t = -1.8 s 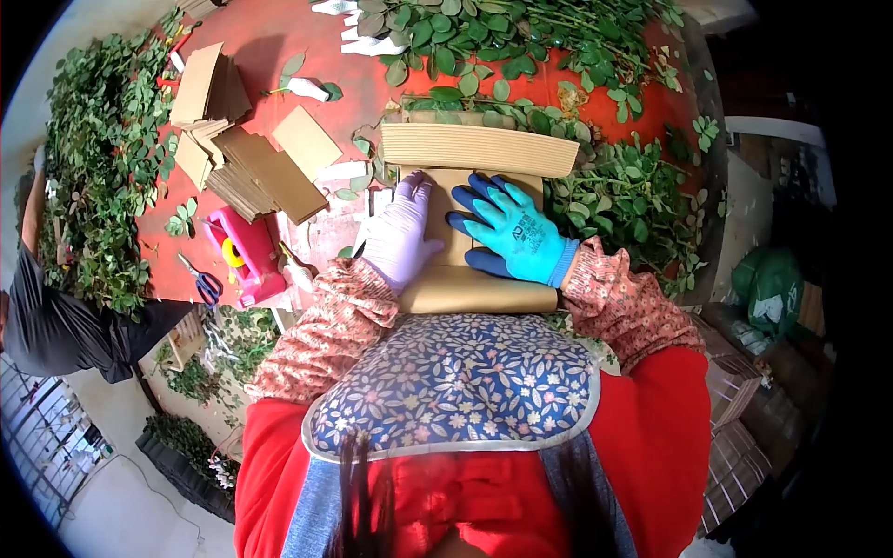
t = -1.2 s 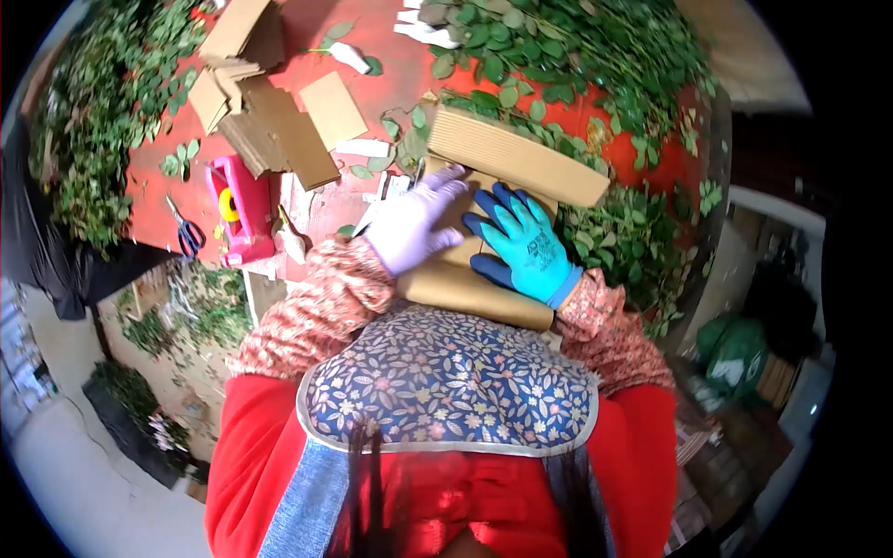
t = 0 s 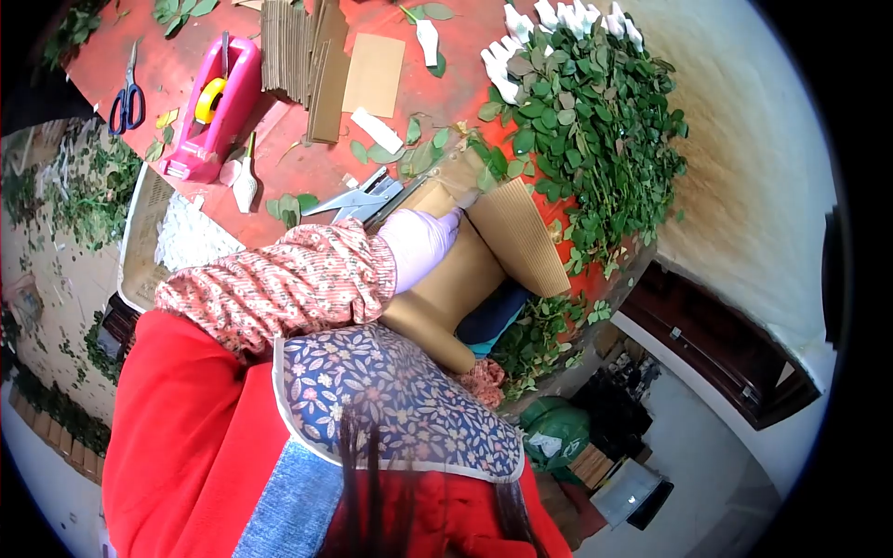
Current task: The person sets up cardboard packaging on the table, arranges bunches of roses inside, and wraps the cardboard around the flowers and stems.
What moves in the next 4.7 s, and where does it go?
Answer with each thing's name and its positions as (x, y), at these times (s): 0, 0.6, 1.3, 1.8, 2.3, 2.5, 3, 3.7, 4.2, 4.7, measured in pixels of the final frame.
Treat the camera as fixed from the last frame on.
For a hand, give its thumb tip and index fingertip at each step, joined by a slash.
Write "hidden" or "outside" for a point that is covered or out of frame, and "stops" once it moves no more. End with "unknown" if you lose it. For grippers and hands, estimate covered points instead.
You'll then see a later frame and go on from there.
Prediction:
leafy long-stemmed rose: hidden hidden (592, 197) (557, 172) (573, 298) (482, 330) (462, 332) (505, 344) stops
leafy long-stemmed rose: hidden hidden hidden hidden hidden hidden hidden (582, 148) (575, 165) (555, 295)
left hand: (449, 239)/(451, 216) (423, 251)/(460, 222) (414, 276)/(457, 235) (428, 266)/(466, 236) (440, 279)/(467, 250) (425, 264)/(452, 249) (408, 278)/(461, 235) (431, 292)/(460, 239) (445, 293)/(476, 245) (423, 272)/(429, 249)
right hand: (518, 298)/(521, 281) (522, 287)/(525, 269) (599, 181)/(607, 168) (559, 159)/(562, 148) (596, 328)/(606, 303) (522, 365)/(521, 342) (479, 347)/(472, 341) (582, 128)/(584, 121) (563, 159)/(564, 154) (577, 324)/(596, 309)

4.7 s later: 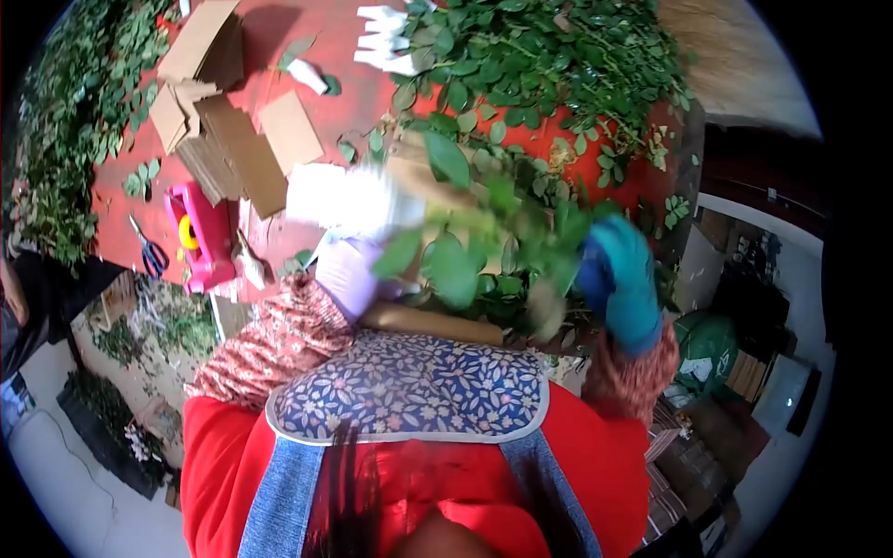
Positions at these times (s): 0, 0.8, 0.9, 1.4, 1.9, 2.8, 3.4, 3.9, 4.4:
leafy long-stemmed rose: (530, 237) (512, 289) (512, 289) (512, 289) (512, 289) hidden hidden hidden hidden
leafy long-stemmed rose: hidden hidden (537, 60) (525, 50) (519, 267) (522, 274) stops
leafy long-stemmed rose: hidden hidden hidden hidden hidden (542, 70) (585, 10) (509, 141) (496, 156)
left hand: (398, 273)/(391, 251) (396, 278)/(407, 259) (398, 281)/(407, 263) (411, 284)/(404, 270) (401, 286)/(416, 258) (418, 287)/(424, 268) (406, 281)/(415, 268) stops
right hand: (583, 256)/(587, 230) (586, 194)/(579, 172) (566, 71)/(560, 47) (544, 73)/(546, 61) (554, 288)/(552, 282) (522, 54)/(525, 49) (594, 30)/(600, 9) (501, 136)/(501, 126) (479, 70)/(471, 59)

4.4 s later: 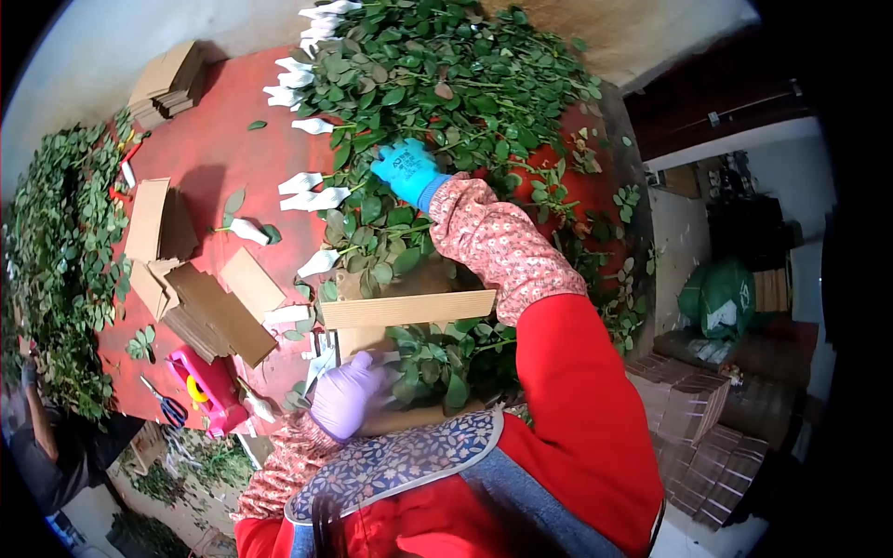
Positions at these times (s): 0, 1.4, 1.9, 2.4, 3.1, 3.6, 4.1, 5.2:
leafy long-stemmed rose: (426, 179) (429, 217) (429, 217) (429, 217) (429, 217) (434, 217) (460, 336) (468, 324)
leafy long-stemmed rose: (419, 160) (419, 156) (447, 125) (463, 337) (472, 333) (465, 335) stops
left hand: (384, 386)/(387, 371) (386, 385)/(385, 369) (379, 375)/(384, 360) (374, 383)/(378, 368) (370, 388)/(381, 356) (370, 387)/(379, 359) (374, 367)/(379, 347) (375, 368)/(387, 340)
right hand: (386, 173)/(377, 165) (407, 156)/(394, 146) (470, 138)/(447, 107) (474, 349)/(458, 334) (479, 349)/(468, 331) (415, 217)/(418, 207) (481, 340)/(473, 323) (412, 326)/(407, 312)

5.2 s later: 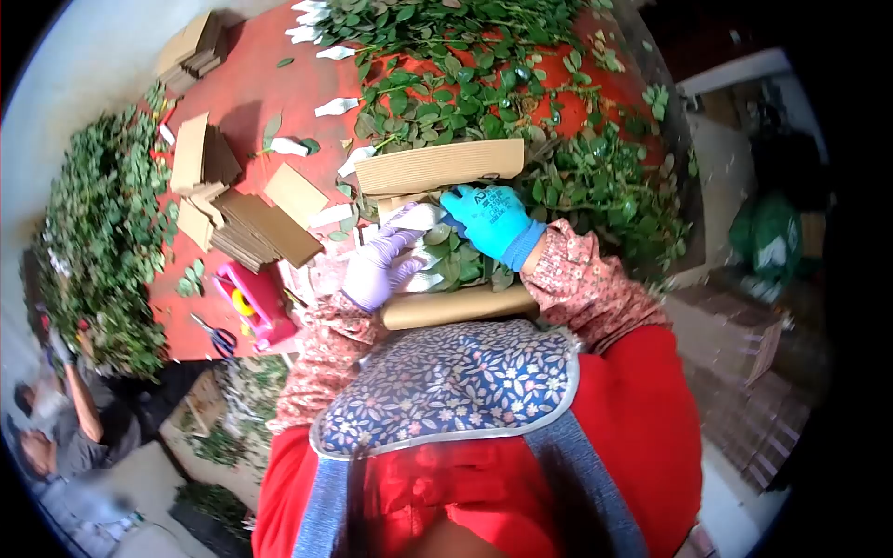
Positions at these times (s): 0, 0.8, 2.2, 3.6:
white mesh bud sleeves: (412, 220) (364, 240) (350, 286) (339, 339)
left hand: (418, 264)/(428, 230) (339, 243)/(342, 245) (340, 259)/(340, 258) (326, 351)/(325, 355)
right hand: (454, 215)/(448, 200) (462, 210)/(455, 194) (463, 250)/(461, 234) (463, 279)/(468, 279)

